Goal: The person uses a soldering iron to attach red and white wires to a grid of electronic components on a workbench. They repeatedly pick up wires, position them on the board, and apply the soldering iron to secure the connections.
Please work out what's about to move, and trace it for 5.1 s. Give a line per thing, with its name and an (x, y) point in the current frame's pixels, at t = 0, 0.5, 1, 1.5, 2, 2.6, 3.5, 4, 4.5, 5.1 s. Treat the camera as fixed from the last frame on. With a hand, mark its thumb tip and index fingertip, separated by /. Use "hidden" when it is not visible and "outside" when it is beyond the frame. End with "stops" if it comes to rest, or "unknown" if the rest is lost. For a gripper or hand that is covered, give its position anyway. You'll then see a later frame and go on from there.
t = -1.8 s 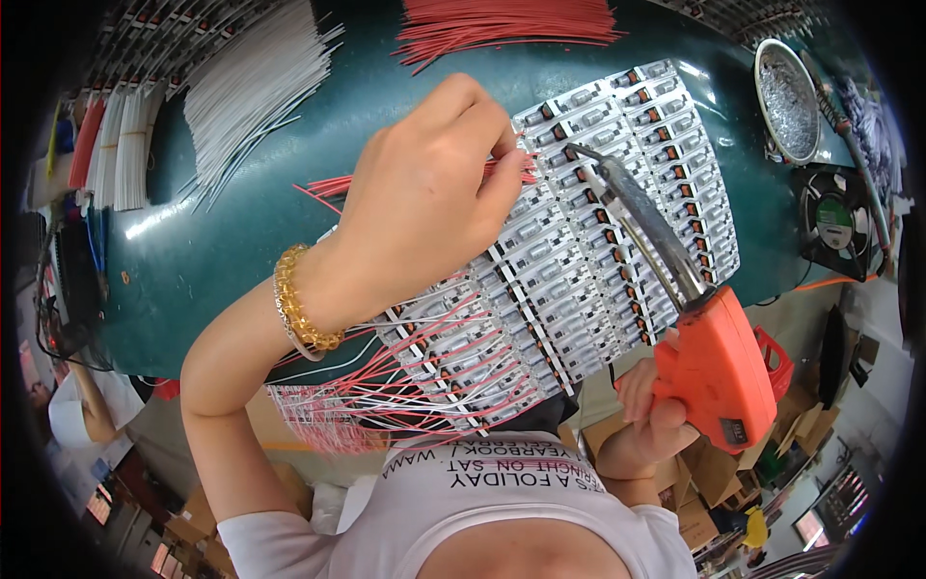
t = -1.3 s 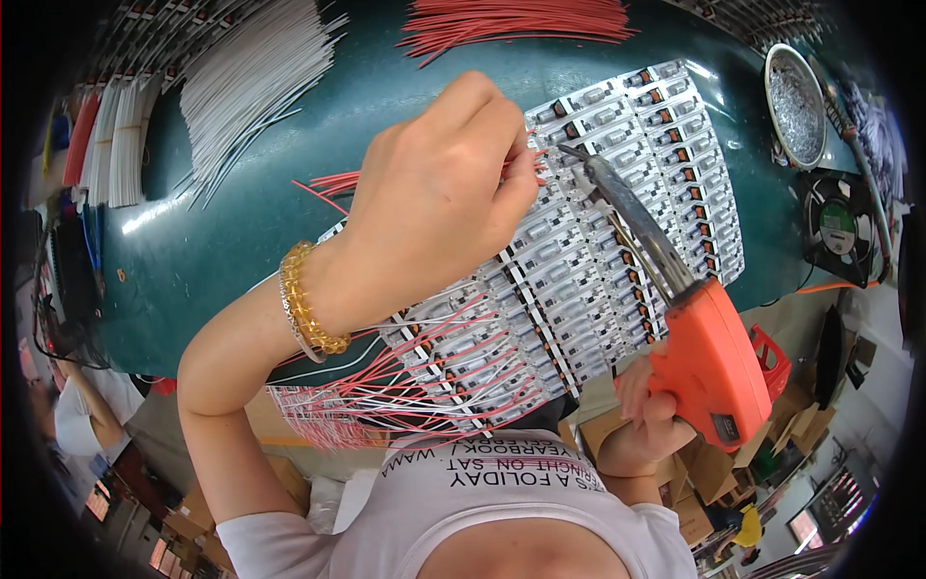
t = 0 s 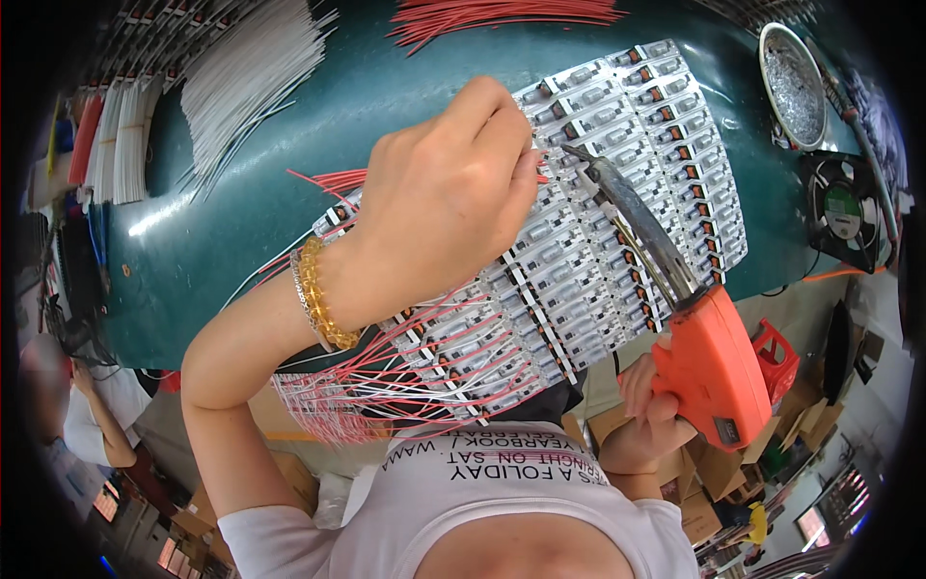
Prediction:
orange soldering gun: (706, 327) (713, 343) (702, 341) (709, 345) (693, 353) (708, 363) (698, 369) stops
bunch of red wires: (350, 179) (356, 196) (357, 198) (355, 203) (364, 209) (365, 210) (377, 236) (375, 236) (373, 233) (369, 229)
left hand: (518, 157)/(511, 154) (523, 177)/(519, 173) (523, 175)/(516, 172) (534, 185)/(527, 178) (527, 194)/(523, 196) (538, 198)/(538, 192) (541, 215)/(536, 215) (541, 213)/(535, 213) unknown
right hand: (667, 413)/(668, 330) (676, 425)/(671, 338) (664, 409)/(663, 344) (676, 398)/(662, 346) (642, 430)/(657, 359) (670, 440)/(672, 352) (650, 444)/(634, 408) (644, 441)/(636, 392) (646, 436)/(646, 378) (649, 436)/(665, 356)

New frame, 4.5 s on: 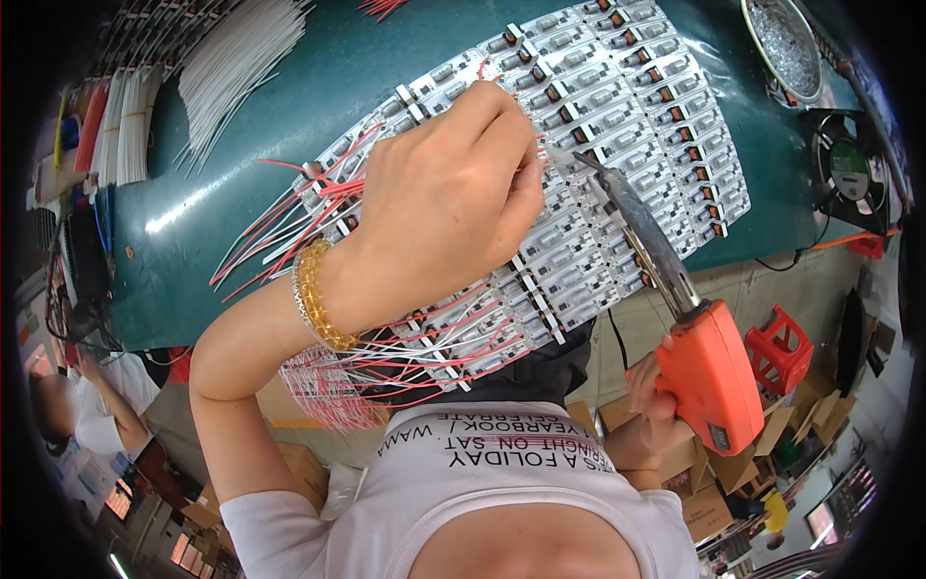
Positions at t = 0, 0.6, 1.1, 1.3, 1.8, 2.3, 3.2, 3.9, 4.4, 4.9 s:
orange soldering gun: (703, 339) (705, 340) (711, 341) (716, 347) (693, 352) (703, 357) (686, 370) (708, 368) (734, 343) (723, 371)
bunch of red wires: (347, 184) (341, 178) (335, 182) (518, 163) (551, 185) (556, 184) hidden hidden hidden hidden
bunch of red wires: hidden hidden hidden hidden hidden hidden hidden hidden outside (569, 191)
right hand: (648, 411)/(649, 349) (651, 409)/(667, 324) (656, 407)/(670, 325) (662, 410)/(668, 338) (646, 409)/(633, 378) (661, 410)/(664, 354) (637, 416)/(627, 406) (654, 432)/(671, 348) (689, 399)/(692, 325) (672, 433)/(675, 355)

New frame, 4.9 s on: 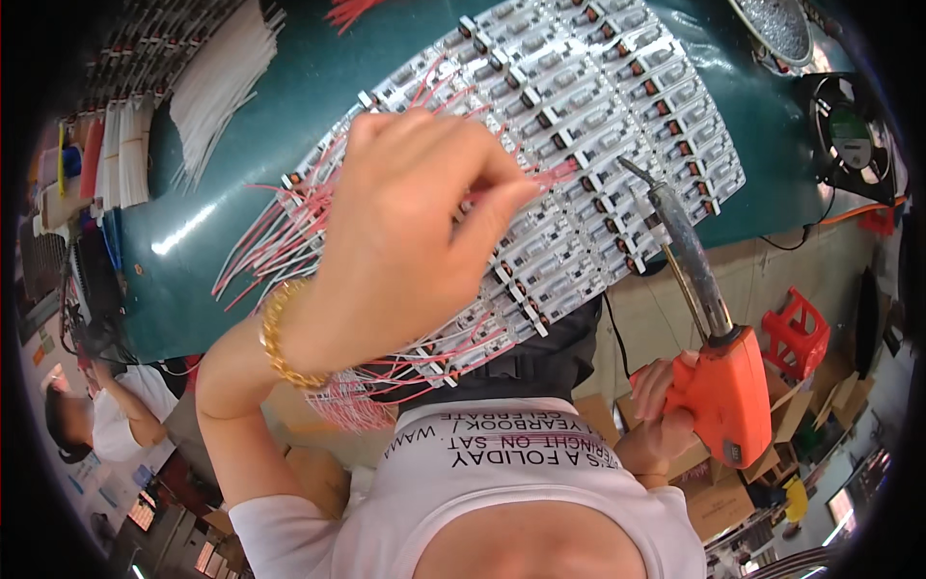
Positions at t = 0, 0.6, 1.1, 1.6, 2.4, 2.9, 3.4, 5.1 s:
orange soldering gun: (728, 360) (699, 382) (705, 388) (695, 392) (707, 403) (687, 396) (716, 400) (694, 408)
bunch of red wires: (538, 179) (534, 217) (536, 215) (548, 234) (563, 254) (562, 249) (562, 240) (584, 266)
left hand: (501, 186)/(494, 178) (509, 227)/(509, 224) (511, 222)/(509, 221) (523, 243)/(518, 239) (530, 253)/(532, 251) (538, 256)/(537, 257) (539, 207)/(539, 198) (555, 271)/(555, 279)
right hand: (674, 427)/(677, 345) (638, 417)/(630, 418) (646, 434)/(637, 422) (639, 428)/(635, 425) (659, 459)/(649, 409) (637, 430)/(634, 420) (674, 441)/(670, 391) (641, 436)/(628, 419)

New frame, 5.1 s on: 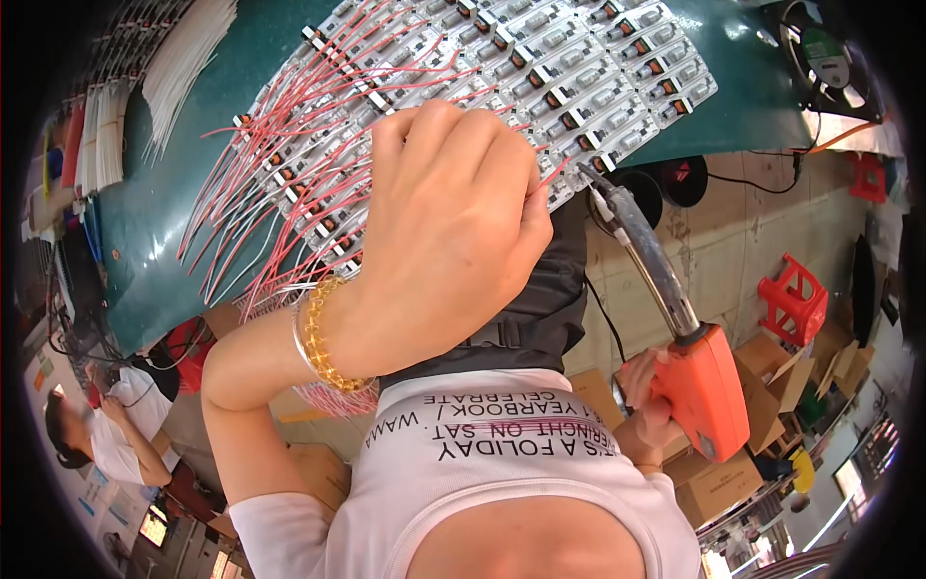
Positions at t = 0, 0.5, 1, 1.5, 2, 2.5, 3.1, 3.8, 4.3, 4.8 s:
orange soldering gun: (699, 358) (709, 361) (701, 360) (713, 365) (765, 279) (817, 231) (789, 238) (665, 75) (673, 78) (716, 113)
bunch of red wires: (550, 178) (564, 179) (562, 196) (565, 197) hidden hidden hidden hidden hidden hidden
bunch of white wires: hidden hidden hidden hidden hidden (195, 19) (265, 7) (387, 32) (390, 30) (383, 21)
left hand: (520, 190)/(517, 190) (525, 188)/(532, 188) (530, 202)/(534, 207) (538, 204)/(537, 211) (210, 75)/(199, 57) (187, 40)/(179, 45) (248, 11)/(239, 17) (374, 7)/(355, 18) (374, 5)/(358, 18) (370, 1)/(357, 11)
right hand: (642, 392)/(626, 376) (663, 422)/(664, 334) (657, 411)/(631, 391) (667, 421)/(665, 340) (711, 343)/(725, 258) (755, 316)/(779, 209) (722, 332)/(721, 196) (653, 176)/(652, 136) (638, 179)/(650, 140) (672, 223)/(676, 152)

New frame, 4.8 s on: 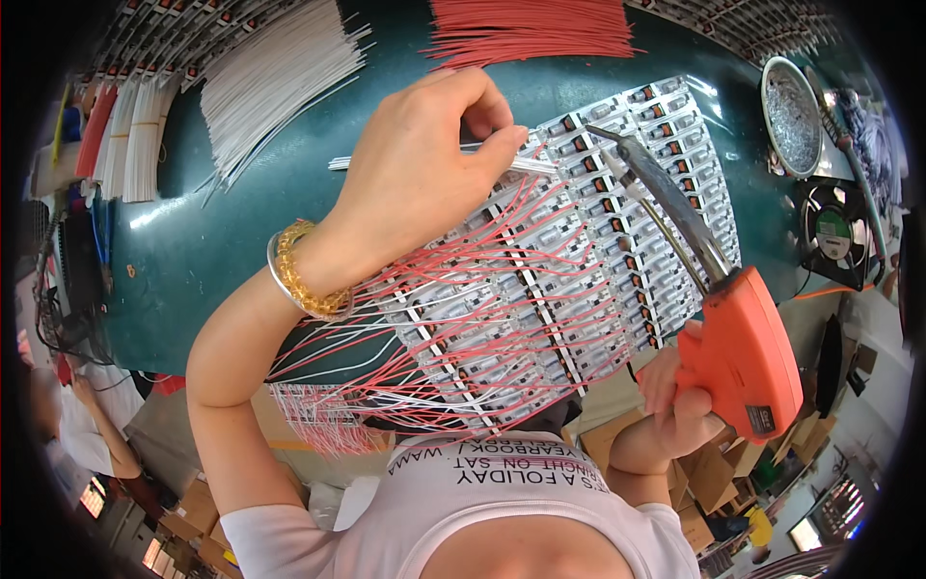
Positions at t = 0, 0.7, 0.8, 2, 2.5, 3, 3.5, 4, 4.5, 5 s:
orange soldering gun: (736, 311) (725, 306) (723, 303) (723, 316) (721, 331) (705, 328) (716, 340) (701, 344) (707, 349) (705, 354)
bunch of white wires: (522, 164) (531, 179) (537, 174) (535, 176) (553, 194) (369, 185) (367, 184) (374, 198) (462, 197) (547, 201)
left hand: (516, 136)/(496, 135) (516, 162)/(500, 154) (515, 159)/(502, 152) (510, 154)/(493, 151) (530, 180)/(524, 173) (524, 179)/(523, 177) (529, 179)/(526, 174) (535, 193)/(532, 189) unknown
right hand: (690, 393)/(697, 320) (691, 387)/(690, 319) (693, 385)/(690, 316) (689, 396)/(693, 330) (697, 413)/(690, 339) (670, 411)/(672, 339) (688, 424)/(680, 338) (673, 424)/(669, 348) (672, 424)/(666, 355) (683, 409)/(670, 354)

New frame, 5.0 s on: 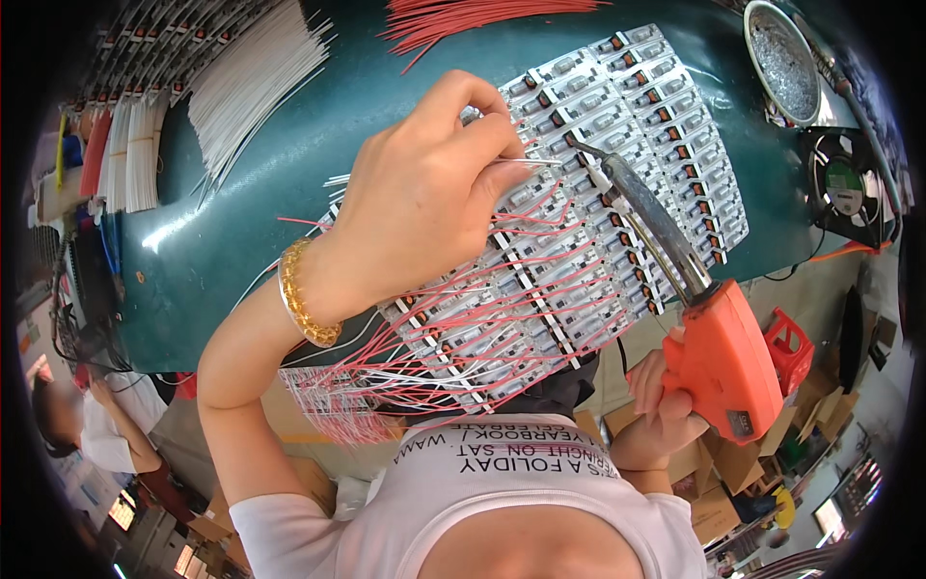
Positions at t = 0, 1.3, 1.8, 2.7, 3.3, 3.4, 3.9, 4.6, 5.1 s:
orange soldering gun: (718, 323) (714, 341) (723, 348) (710, 361) (712, 370) (708, 368) (710, 373) (698, 370) (712, 386)
bunch of white wires: (518, 162) hidden (341, 187) (552, 187) (516, 224) (518, 227) (523, 228) (535, 251) (536, 248)
right hand: (695, 384)/(681, 325) (668, 408)/(671, 339) (689, 424)/(684, 336) (665, 433)/(671, 354) (681, 439)/(672, 374) (674, 434)/(655, 392) (667, 446)/(668, 358) (664, 433)/(667, 371) (665, 441)/(670, 379)

